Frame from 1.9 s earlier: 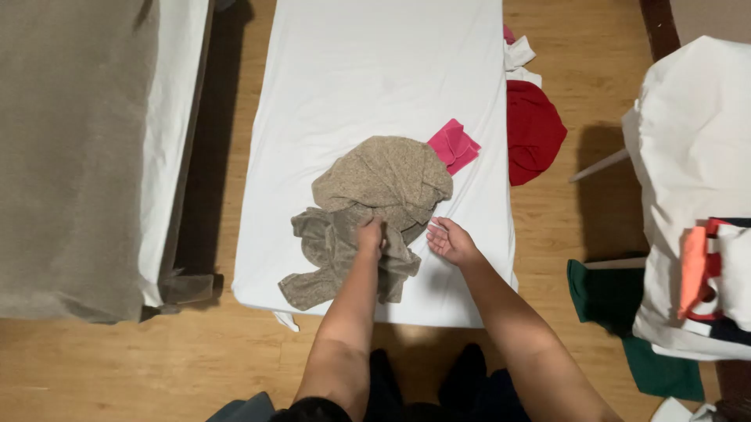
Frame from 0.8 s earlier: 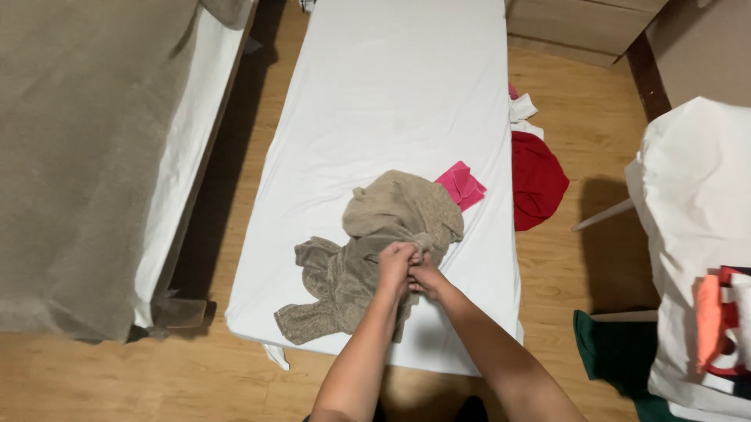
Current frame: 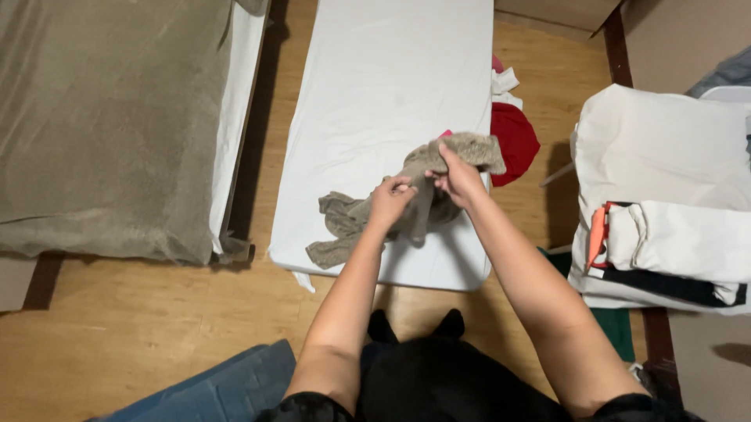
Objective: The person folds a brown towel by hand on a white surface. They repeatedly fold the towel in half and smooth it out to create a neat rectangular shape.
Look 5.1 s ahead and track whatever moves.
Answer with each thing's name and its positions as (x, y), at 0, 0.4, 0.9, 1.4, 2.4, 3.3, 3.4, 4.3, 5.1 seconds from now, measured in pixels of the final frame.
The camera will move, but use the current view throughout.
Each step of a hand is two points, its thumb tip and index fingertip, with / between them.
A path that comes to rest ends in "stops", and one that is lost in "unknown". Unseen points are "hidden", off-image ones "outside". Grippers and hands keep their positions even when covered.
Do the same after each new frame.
brown towel: (440, 178) (437, 206) (437, 225) (432, 232) (423, 210) (440, 200) (439, 195) (450, 222) (435, 237)
left hand: (415, 190)/(409, 180) (420, 196)/(416, 194) (438, 227)/(430, 223) (456, 182)/(443, 159) (406, 150)/(403, 149) (421, 113)/(424, 113) (406, 106)/(399, 125) (448, 132)/(459, 83) (457, 152)/(458, 121)
right hand: (441, 143)/(438, 158) (440, 155)/(441, 166) (453, 154)/(475, 165) (450, 128)/(453, 140) (485, 163)/(476, 145) (497, 180)/(502, 143) (520, 170)/(504, 142) (523, 170)/(520, 160) (427, 219)/(449, 195)

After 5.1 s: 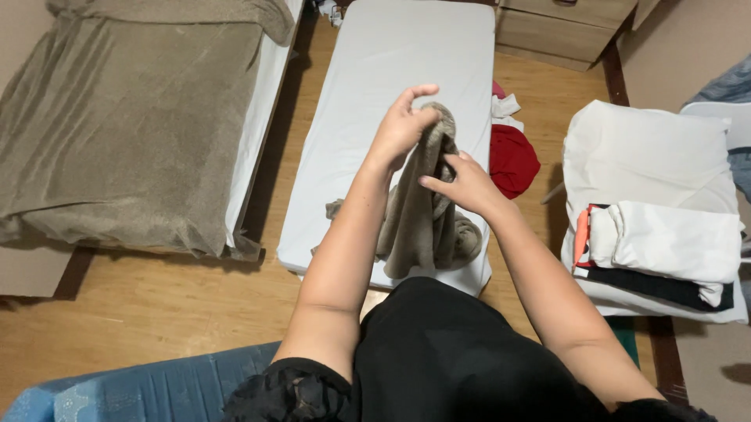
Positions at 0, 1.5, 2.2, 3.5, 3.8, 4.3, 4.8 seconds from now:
brown towel: (425, 202) (426, 214) (429, 221) (413, 199) stops
left hand: (437, 117)/(436, 90) (397, 143)/(395, 143) (412, 199)/(409, 198) (400, 93)/(404, 76) (418, 96)/(424, 78) (409, 86)/(419, 69) (414, 93)/(426, 75)
right hand: (414, 182)/(436, 163) (409, 156)/(407, 149) (425, 132)/(416, 102) (435, 172)/(425, 177) (423, 182)/(428, 167) (421, 194)/(427, 193) (427, 188)/(429, 174)

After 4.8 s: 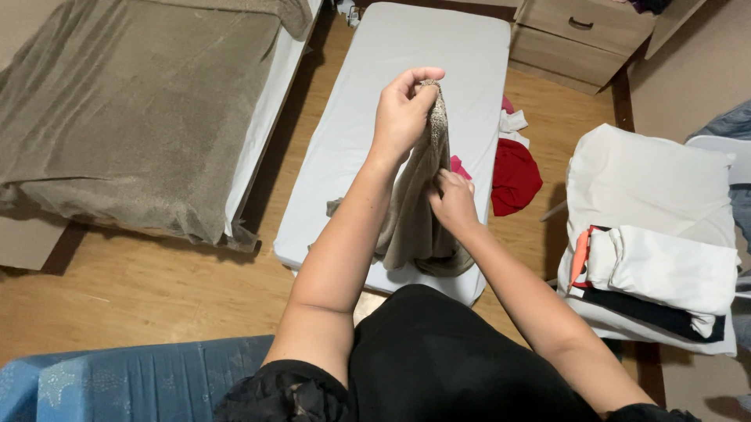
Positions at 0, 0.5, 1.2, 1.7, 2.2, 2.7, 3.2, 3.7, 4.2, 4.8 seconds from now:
brown towel: (420, 193) (413, 189) (438, 193) (434, 183) (434, 158) (448, 191) (451, 209) (437, 199) (436, 197) (447, 202)
left hand: (431, 93)/(443, 76) (418, 90)/(425, 70) (463, 151)/(447, 131) (445, 121)/(444, 116) (425, 68)/(426, 64) (435, 139)/(445, 127) (455, 165)/(470, 150) (442, 139)/(472, 121) (426, 141)/(446, 120) (422, 151)/(434, 140)
right hand: (430, 190)/(433, 177) (417, 199)/(426, 192) (477, 133)/(479, 132) (442, 179)/(447, 176) (462, 179)/(466, 174) (518, 135)/(508, 133) (498, 171)/(484, 152) (458, 163)/(460, 131) (462, 167)/(478, 171) (483, 168)/(486, 163)

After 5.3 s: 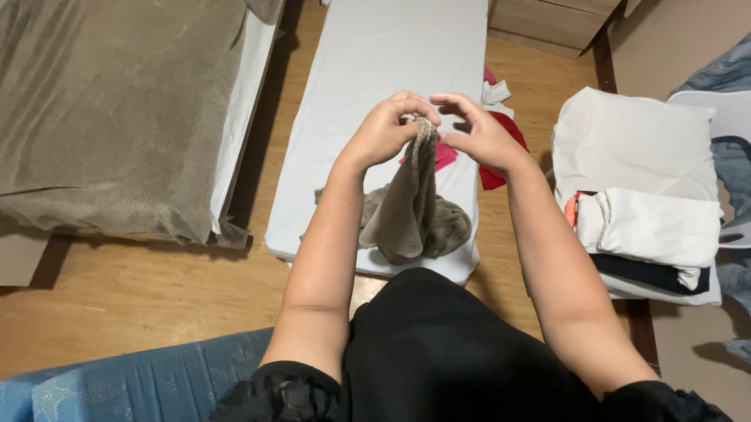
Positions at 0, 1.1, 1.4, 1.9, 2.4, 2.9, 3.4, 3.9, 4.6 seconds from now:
brown towel: (413, 202) (427, 195) (421, 196) (428, 197) (417, 190) (413, 180) (408, 170) (430, 200) (426, 191)
left hand: (423, 126)/(436, 121) (420, 138)/(423, 131) (431, 127)/(433, 121) (449, 135)/(442, 103) (425, 104)/(428, 102) (382, 82)/(386, 86) (389, 67)/(390, 67) (444, 141)/(459, 100) (428, 138)/(434, 123)
right hand: (439, 139)/(432, 93) (446, 140)/(441, 132) (451, 130)/(454, 119) (466, 116)/(466, 110) (445, 147)/(449, 143) (446, 166)/(429, 168) (409, 167)/(418, 164) (446, 135)/(452, 148) (431, 175)/(445, 172)

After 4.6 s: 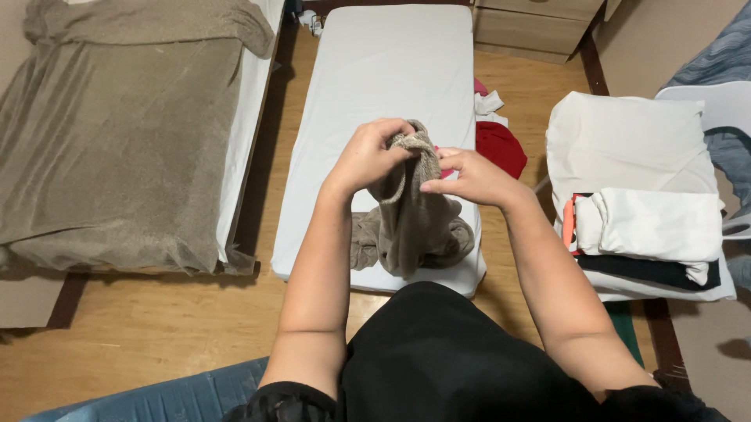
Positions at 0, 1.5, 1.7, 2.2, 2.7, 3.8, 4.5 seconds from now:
brown towel: (415, 205) (435, 211) (427, 206) (410, 200) (405, 187) (417, 192) (416, 209)
left hand: (413, 154)/(417, 139) (443, 155)/(451, 144) (434, 143)/(441, 138) (408, 131)/(412, 126) (352, 110)/(356, 106) (422, 94)/(430, 84) (426, 110)/(433, 104)
right hand: (419, 190)/(433, 185) (488, 100)/(463, 166) (442, 143)/(449, 141) (426, 160)/(425, 146) (477, 149)/(471, 137) (429, 138)/(419, 120) (436, 109)/(434, 101)

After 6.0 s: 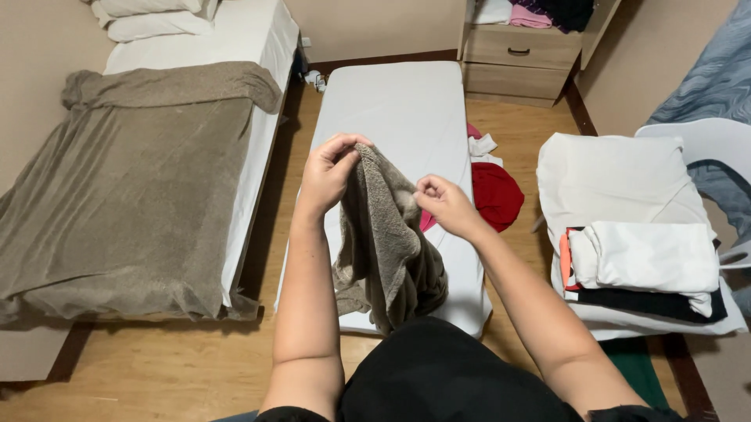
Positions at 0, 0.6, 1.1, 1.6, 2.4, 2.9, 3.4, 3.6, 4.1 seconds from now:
brown towel: (387, 240) (397, 246) (406, 248) (411, 247) (397, 244) (407, 224) (413, 248) (411, 239) (426, 260)
left hand: (360, 154)/(371, 143) (377, 170)/(389, 162) (395, 184)/(404, 173) (412, 184)/(421, 176) (411, 174)/(418, 166) (392, 172)/(398, 165) (417, 187)/(426, 177) (410, 170)/(416, 159) (424, 201)/(430, 198)
right hand: (417, 197)/(417, 193) (423, 167)/(404, 173) (423, 172)/(421, 176) (427, 180)/(415, 154) (406, 209)/(412, 205) (457, 127)/(459, 126) (442, 171)/(423, 172) (434, 181)/(424, 192) (429, 199)/(433, 205)

